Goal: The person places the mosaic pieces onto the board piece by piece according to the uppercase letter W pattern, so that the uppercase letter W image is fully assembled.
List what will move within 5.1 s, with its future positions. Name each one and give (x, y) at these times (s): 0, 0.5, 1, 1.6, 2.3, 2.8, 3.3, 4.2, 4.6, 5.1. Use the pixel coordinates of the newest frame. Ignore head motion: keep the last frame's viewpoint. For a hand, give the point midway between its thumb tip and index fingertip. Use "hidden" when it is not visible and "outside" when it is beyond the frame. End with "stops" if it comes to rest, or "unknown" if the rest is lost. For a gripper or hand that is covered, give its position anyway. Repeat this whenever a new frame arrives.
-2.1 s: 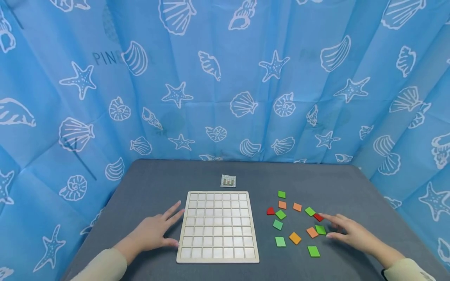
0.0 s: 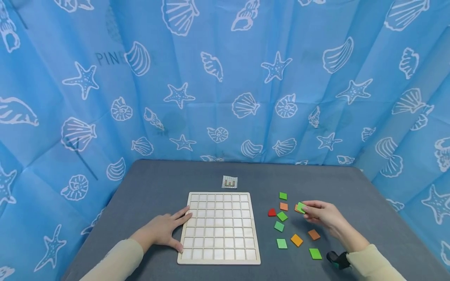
green square mosaic tile: (301, 208) (281, 202) (264, 199) (244, 202) (233, 203) (221, 205) (211, 207) (201, 210) stops
right hand: (304, 207) (286, 201) (269, 197) (251, 200) (240, 201) (227, 203) (216, 205) (207, 207) stops

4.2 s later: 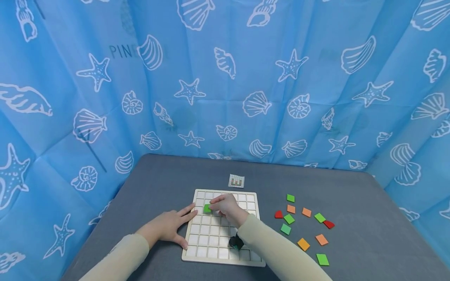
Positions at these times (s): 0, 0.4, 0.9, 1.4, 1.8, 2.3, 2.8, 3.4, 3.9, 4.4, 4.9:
right hand: (213, 205) (213, 206) (214, 206) (215, 206) (230, 201) (255, 196) (277, 197) (299, 199) (299, 204) (298, 211) (297, 212)

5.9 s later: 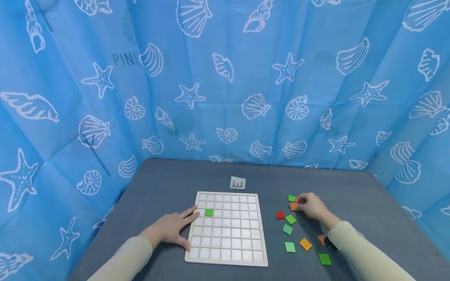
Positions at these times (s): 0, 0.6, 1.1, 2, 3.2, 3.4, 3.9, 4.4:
salmon orange square mosaic tile: (294, 206) (290, 197) (280, 194) (257, 196) (230, 210) (227, 212) (220, 216) (212, 217)
right hand: (300, 206) (296, 199) (288, 194) (263, 197) (235, 210) (232, 212) (225, 215) (217, 215)

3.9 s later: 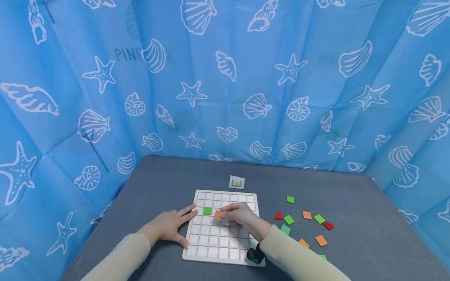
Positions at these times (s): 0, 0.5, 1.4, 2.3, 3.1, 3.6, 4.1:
salmon orange square mosaic tile: (219, 215) (211, 216) (206, 219) stops
right hand: (224, 214) (216, 214) (212, 217) (225, 209) (265, 198) (288, 200) (298, 205)

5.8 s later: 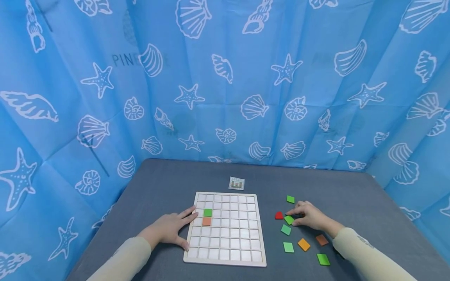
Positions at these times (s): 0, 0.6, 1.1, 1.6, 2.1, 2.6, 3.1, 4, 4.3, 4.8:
green square mosaic tile: (289, 220) (291, 218) (287, 208) (275, 201) (262, 200) (247, 209) (237, 219) (222, 230) (217, 229) (209, 227)
right hand: (292, 221) (295, 219) (291, 209) (279, 202) (266, 198) (253, 208) (243, 217) (228, 228) (222, 228) (215, 226)

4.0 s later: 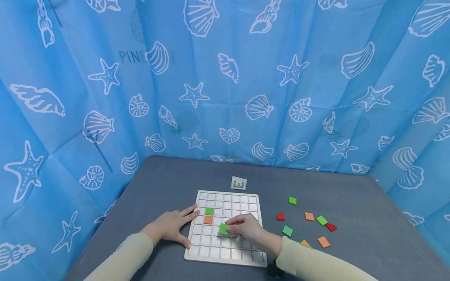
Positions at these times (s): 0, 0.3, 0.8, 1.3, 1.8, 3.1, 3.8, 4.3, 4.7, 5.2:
green square mosaic tile: (224, 229) (219, 229) (211, 226) (210, 228) stops
right hand: (230, 227) (224, 227) (217, 225) (215, 226) (214, 228) (217, 225) (240, 215) (255, 209) (267, 206) (278, 204)

